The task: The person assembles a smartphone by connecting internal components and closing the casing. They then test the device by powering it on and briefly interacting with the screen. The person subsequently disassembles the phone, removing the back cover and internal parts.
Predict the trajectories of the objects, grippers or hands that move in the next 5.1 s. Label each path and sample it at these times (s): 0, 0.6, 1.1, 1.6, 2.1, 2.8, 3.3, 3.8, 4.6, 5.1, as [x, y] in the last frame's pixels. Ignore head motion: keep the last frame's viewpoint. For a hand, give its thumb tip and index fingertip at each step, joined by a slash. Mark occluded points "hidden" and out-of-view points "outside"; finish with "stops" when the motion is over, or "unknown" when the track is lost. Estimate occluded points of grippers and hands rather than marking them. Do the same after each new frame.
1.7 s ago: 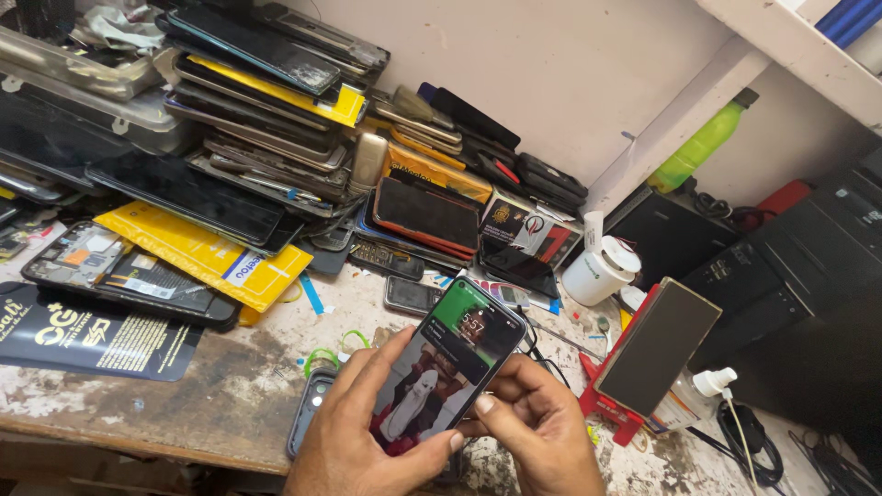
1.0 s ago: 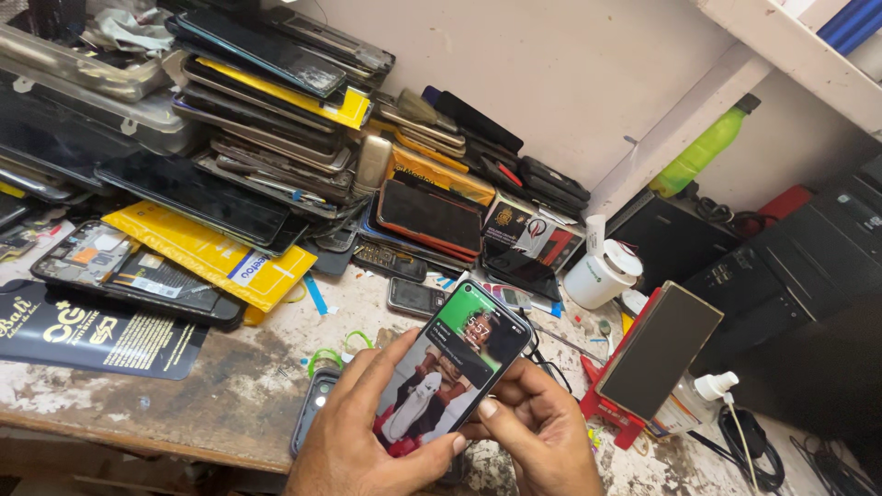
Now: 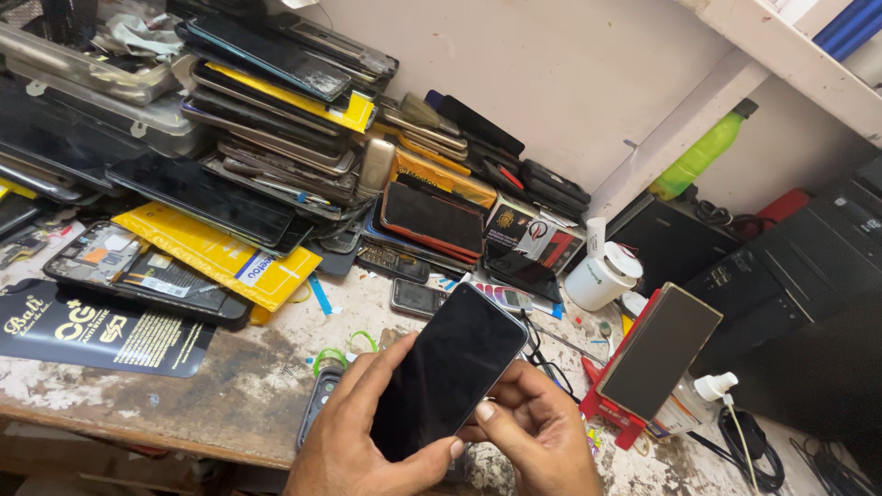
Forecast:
smartphone with exposed back: [445, 373] [421, 336] [407, 326] [414, 337] [401, 355] [379, 373] [400, 399] [398, 415] [398, 424] [394, 430]
left hand: [450, 448]/[415, 330] [410, 366]/[419, 318] [366, 326]/[388, 311] [425, 335]/[410, 298] [404, 371]/[391, 329] [383, 384]/[372, 338] [402, 414]/[392, 361] [403, 435]/[397, 382] [410, 454]/[405, 402] [400, 443]/[393, 373]
right hand: [486, 405]/[474, 371] [486, 375]/[483, 343] [443, 391]/[448, 367] [453, 393]/[469, 375] [459, 416]/[468, 399] [433, 453]/[433, 422] [439, 463]/[447, 421] [437, 481]/[433, 439] outside/[436, 432] outside/[430, 450]

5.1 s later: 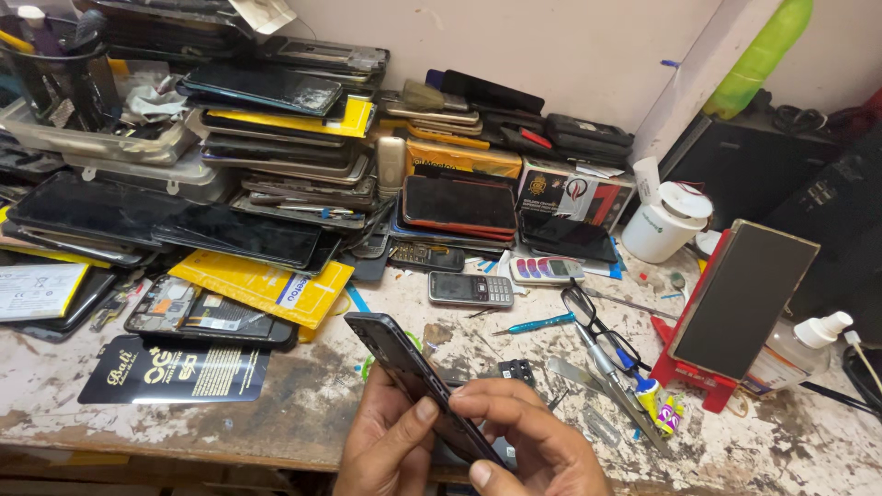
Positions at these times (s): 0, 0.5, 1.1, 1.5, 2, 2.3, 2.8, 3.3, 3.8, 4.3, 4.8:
smartphone with exposed back: [425, 394] [399, 382] [376, 384] [370, 368] [377, 362] [383, 357] [385, 358] [379, 369] [384, 367] [387, 362] [379, 360]
left hand: [429, 405]/[420, 343] [396, 385]/[393, 337] [397, 398]/[356, 343] [390, 377]/[356, 333] [399, 373]/[360, 334] [411, 370]/[367, 327] [422, 376]/[366, 332] [410, 379]/[364, 339] [387, 375]/[361, 341] [375, 377]/[364, 329] [364, 373]/[357, 324]
right hand: [479, 470]/[462, 409] [474, 477]/[462, 423] [468, 428]/[489, 414] [456, 427]/[482, 424] [472, 413]/[497, 400] [475, 403]/[502, 382] [476, 399]/[499, 385] [476, 414]/[499, 401] [462, 428]/[474, 418] [456, 425]/[471, 409] [450, 426]/[463, 418]

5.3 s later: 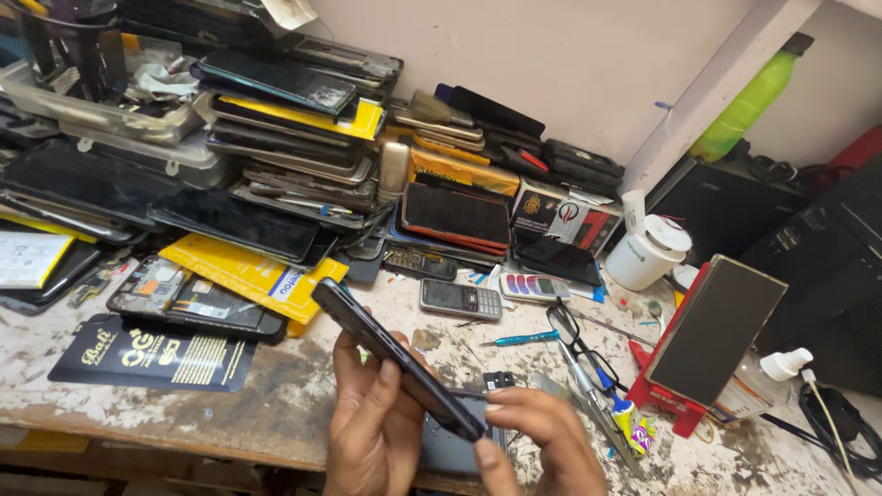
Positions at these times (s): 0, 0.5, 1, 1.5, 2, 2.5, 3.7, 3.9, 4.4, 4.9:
smartphone with exposed back: [400, 361] [392, 376] [385, 368] [401, 363] [405, 372] [419, 369] [442, 366] [433, 372] [416, 381] [413, 378]
left hand: [389, 364]/[364, 312] [382, 377]/[359, 313] [366, 362]/[352, 311] [412, 399]/[365, 311] [419, 399]/[375, 315] [450, 437]/[395, 327] [485, 426]/[413, 321] [477, 423]/[403, 319] [466, 435]/[377, 333] [468, 419]/[372, 322]
right hand: [487, 436]/[498, 416] [467, 453]/[450, 435] [448, 472]/[422, 443] [452, 446]/[438, 409] [464, 472]/[446, 441] [450, 437]/[440, 390] [470, 431]/[469, 341] [469, 434]/[466, 343] [463, 468]/[452, 346] [477, 451]/[444, 325]

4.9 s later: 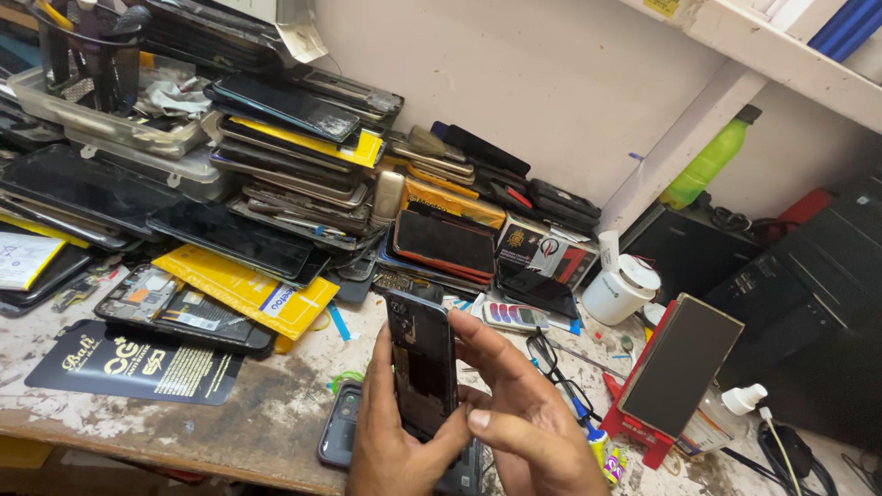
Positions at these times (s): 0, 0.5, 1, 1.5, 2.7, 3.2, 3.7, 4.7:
smartphone with exposed back: [423, 369] [434, 359] [425, 367] [427, 366] [321, 331] [270, 329] [237, 326] [333, 355]
left hand: [466, 411]/[385, 322] [473, 404]/[405, 316] [443, 378]/[411, 313] [445, 383]/[429, 322] [354, 364]/[333, 293] [306, 362]/[293, 291] [273, 361]/[260, 288] [370, 391]/[331, 308]
right hand: [482, 422]/[452, 323] [482, 371]/[486, 296] [467, 448]/[461, 400] [470, 438]/[464, 408] [463, 416]/[464, 407] [413, 400]/[420, 394] [395, 402]/[401, 392] [464, 411]/[465, 404]

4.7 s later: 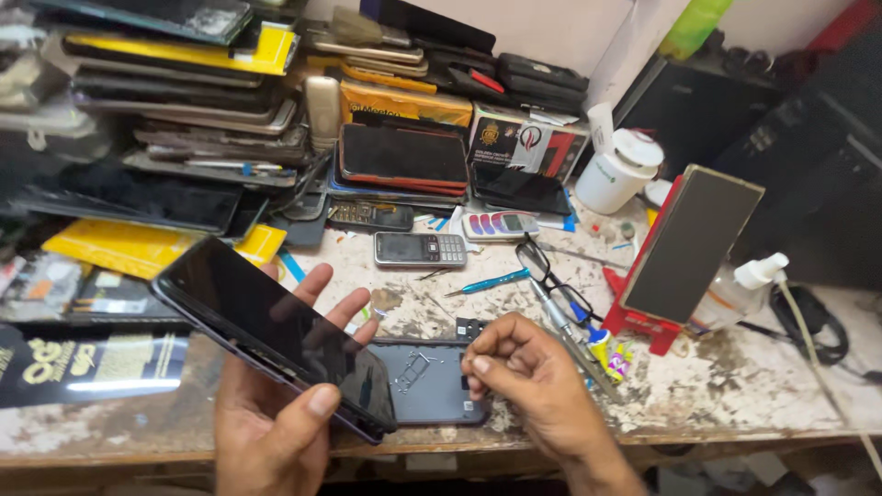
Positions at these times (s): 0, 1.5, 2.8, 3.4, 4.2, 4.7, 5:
smartphone with exposed back: [278, 338] [396, 344] [344, 388] [378, 341] [368, 338] [359, 349] [324, 350]
left hand: [337, 380]/[269, 269] [438, 395]/[347, 263] [307, 430]/[371, 309] [304, 410]/[385, 292] [394, 373]/[361, 283] [377, 381]/[333, 287] [277, 406]/[345, 281]
right hand: [477, 359]/[477, 348] [541, 397]/[542, 386] [478, 383]/[474, 367] [477, 410]/[444, 347] [438, 429]/[422, 376] [456, 419]/[422, 376] [384, 443]/[383, 435]

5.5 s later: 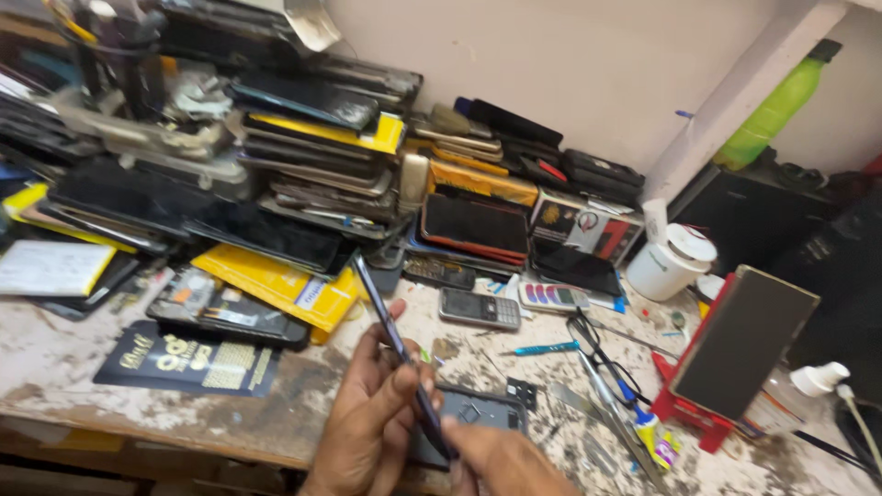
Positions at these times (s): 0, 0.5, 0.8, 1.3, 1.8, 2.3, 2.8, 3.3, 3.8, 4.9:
smartphone with exposed back: [405, 361] [411, 359] [415, 360] [416, 362] [419, 370] [436, 378] [440, 369] [444, 382] [426, 393] [412, 404]
left hand: [414, 367]/[399, 305] [441, 366]/[400, 310] [449, 375]/[407, 315] [449, 377]/[408, 314] [453, 390]/[410, 320] [465, 399]/[420, 325] [466, 389]/[425, 317] [483, 416]/[434, 327] [484, 428]/[411, 331] [401, 457]/[426, 358]
right hand: [463, 456]/[461, 440] [486, 441]/[474, 396] [482, 421]/[479, 375] [467, 399]/[476, 365] [468, 390]/[478, 353] [474, 373]/[491, 346] [478, 355]/[484, 315] [481, 355]/[482, 303] [466, 354]/[462, 298] [453, 401]/[454, 344]

